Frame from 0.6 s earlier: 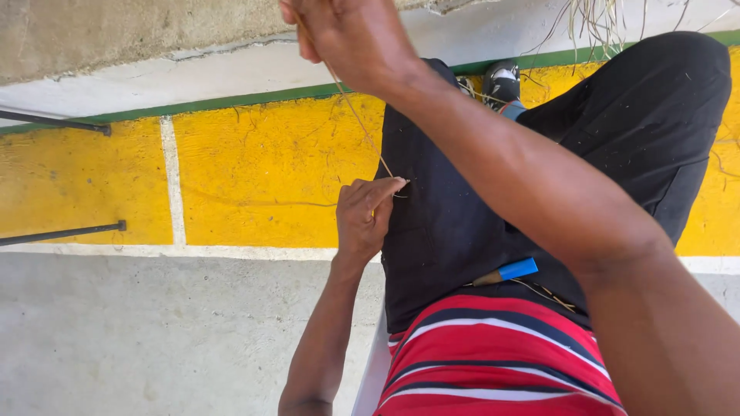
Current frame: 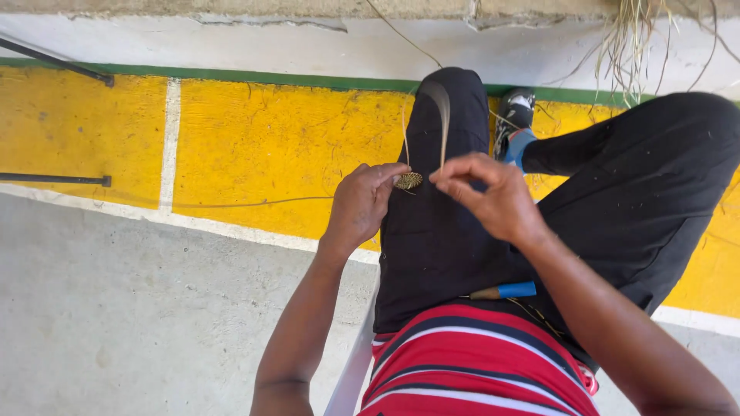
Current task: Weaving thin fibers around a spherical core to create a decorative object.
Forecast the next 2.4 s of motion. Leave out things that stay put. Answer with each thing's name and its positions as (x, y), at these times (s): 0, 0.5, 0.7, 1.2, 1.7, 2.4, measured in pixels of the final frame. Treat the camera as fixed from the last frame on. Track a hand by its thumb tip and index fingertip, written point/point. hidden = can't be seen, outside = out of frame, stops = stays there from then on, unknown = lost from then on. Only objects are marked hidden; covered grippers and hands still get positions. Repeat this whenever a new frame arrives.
thin pale weaving fiber strand: (437, 92) (439, 133) (431, 126) (422, 138) (429, 131) (428, 144)
left hand: (396, 178)/(406, 167) (391, 174)/(397, 165) (393, 176)/(399, 168) (393, 190)/(392, 183) stops
right hand: (444, 185)/(443, 177) (464, 226)/(462, 211) (455, 204)/(456, 178) (402, 177)/(404, 175) (403, 177)/(406, 176) (429, 195)/(431, 183)

